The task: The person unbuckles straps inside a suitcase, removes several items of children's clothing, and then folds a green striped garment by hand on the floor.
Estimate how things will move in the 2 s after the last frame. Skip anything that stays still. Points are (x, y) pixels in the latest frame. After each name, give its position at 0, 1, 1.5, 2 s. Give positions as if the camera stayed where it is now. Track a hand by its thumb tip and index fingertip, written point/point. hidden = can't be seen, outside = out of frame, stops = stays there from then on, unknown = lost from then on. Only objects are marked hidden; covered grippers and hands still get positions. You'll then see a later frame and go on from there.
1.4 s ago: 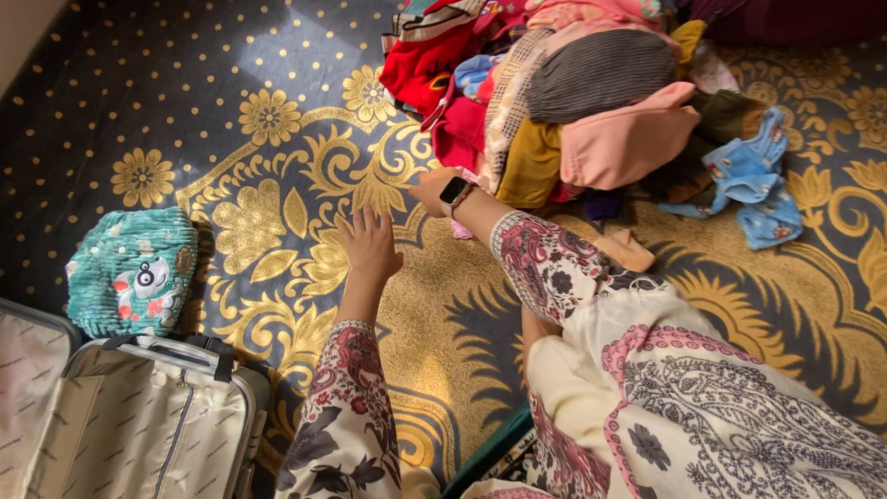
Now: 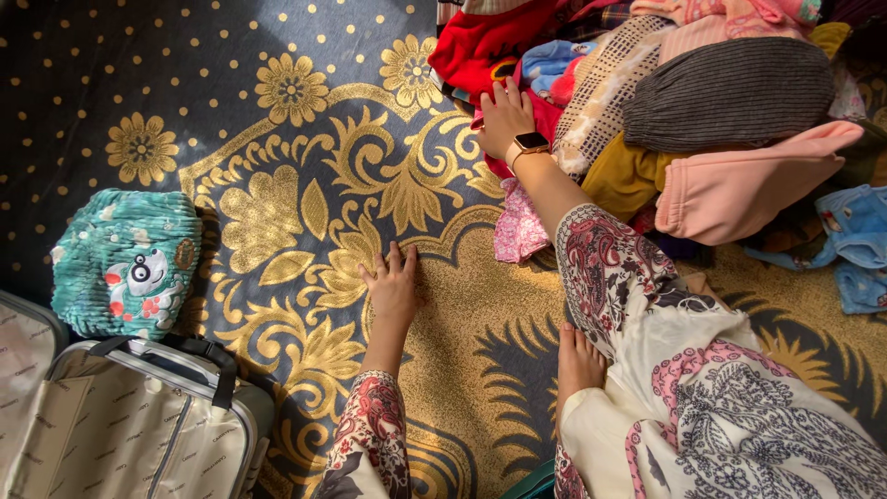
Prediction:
red sweater with striped trim: (485, 44) (378, 227) (384, 229) (388, 219)
left hand: (396, 290)/(414, 244) (320, 272)/(337, 258) (342, 308)/(317, 286) (370, 310)/(345, 277)
right hand: (480, 129)/(482, 93) (367, 186)/(327, 177) (376, 158)/(348, 138) (475, 252)/(466, 249)

